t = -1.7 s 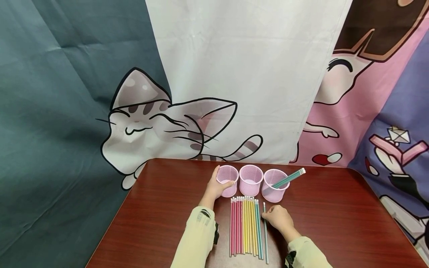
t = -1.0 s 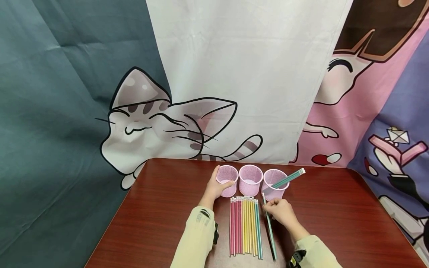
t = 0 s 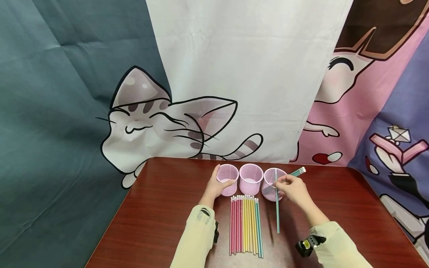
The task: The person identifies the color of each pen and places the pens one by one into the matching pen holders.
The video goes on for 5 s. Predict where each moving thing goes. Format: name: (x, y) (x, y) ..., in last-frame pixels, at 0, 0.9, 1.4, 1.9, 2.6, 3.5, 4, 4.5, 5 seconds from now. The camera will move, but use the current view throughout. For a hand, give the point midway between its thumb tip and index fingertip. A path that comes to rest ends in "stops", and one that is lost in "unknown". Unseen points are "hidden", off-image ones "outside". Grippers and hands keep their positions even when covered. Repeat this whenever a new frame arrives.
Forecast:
teal pencil: (278, 201) (285, 184) (291, 176) (297, 166) (287, 177) stops
right hand: (276, 184) (288, 168) (296, 163) (305, 159) (299, 170) (297, 178) (298, 179) (273, 199) (264, 212)

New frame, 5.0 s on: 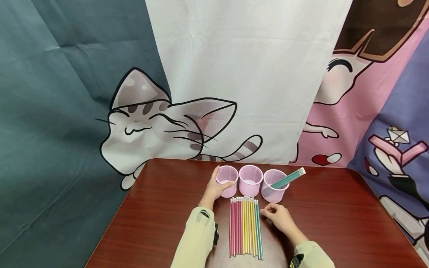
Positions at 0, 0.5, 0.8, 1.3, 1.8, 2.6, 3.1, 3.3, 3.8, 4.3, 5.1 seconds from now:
teal pencil: (259, 230) (259, 230) (260, 230) (262, 230) (268, 227) (274, 214) (277, 202) (280, 195) (285, 183) (295, 167) (286, 180)
right hand: (263, 214) (261, 214) (261, 215) (262, 216) (266, 211) (273, 195) (278, 184) (281, 179) (290, 168) (302, 160) (295, 180)

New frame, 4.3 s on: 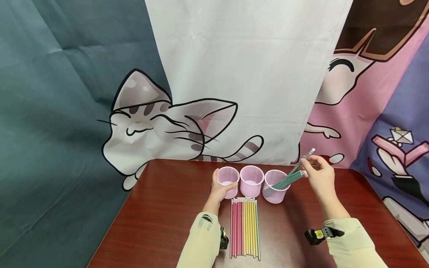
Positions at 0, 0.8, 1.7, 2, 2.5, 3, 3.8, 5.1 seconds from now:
teal pencil: (296, 167) (287, 181) (287, 180) (287, 180) (287, 180) (287, 180) (287, 180) hidden
teal pencil: (257, 230) (257, 230) (257, 230) (257, 230) (257, 230) (258, 230) (261, 231) (277, 207)
right hand: (303, 161) (297, 180) (295, 177) (283, 187) (261, 216) (260, 217) (263, 220) (271, 194)

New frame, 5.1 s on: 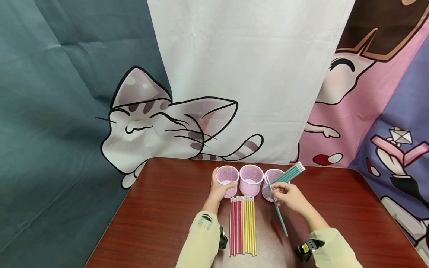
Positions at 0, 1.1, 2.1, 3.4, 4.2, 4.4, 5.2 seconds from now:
teal pencil: (277, 206) (288, 175) (289, 174) (286, 178) (286, 178) (286, 178) hidden
right hand: (271, 193) (289, 164) (299, 171) (295, 176) (274, 192) (262, 206) (258, 214)

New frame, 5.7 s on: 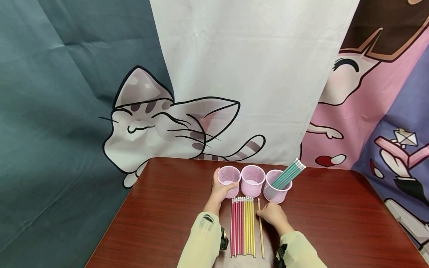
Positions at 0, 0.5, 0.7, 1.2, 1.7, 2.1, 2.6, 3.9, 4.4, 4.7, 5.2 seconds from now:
yellow pencil: (261, 228) (263, 226) (265, 226) (265, 214) (272, 186) (274, 159) (262, 173) (261, 177) stops
right hand: (262, 217) (263, 215) (264, 213) (265, 200) (275, 171) (281, 151) (269, 166) (280, 167) (258, 191) (256, 203) (255, 212)

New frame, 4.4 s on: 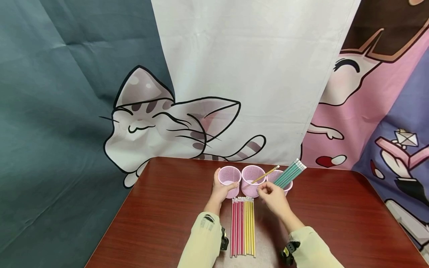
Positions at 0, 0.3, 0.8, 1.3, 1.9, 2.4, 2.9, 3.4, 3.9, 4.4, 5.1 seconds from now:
yellow pencil: (254, 227) (254, 227) (254, 228) (255, 228) (261, 230) (263, 228) (267, 201) (279, 177) (267, 174) (263, 176) (262, 175)
right hand: (258, 191) (256, 203) (256, 212) (258, 214) (258, 215) (258, 212) (272, 188) (293, 174) (282, 171) (271, 170) (272, 171)

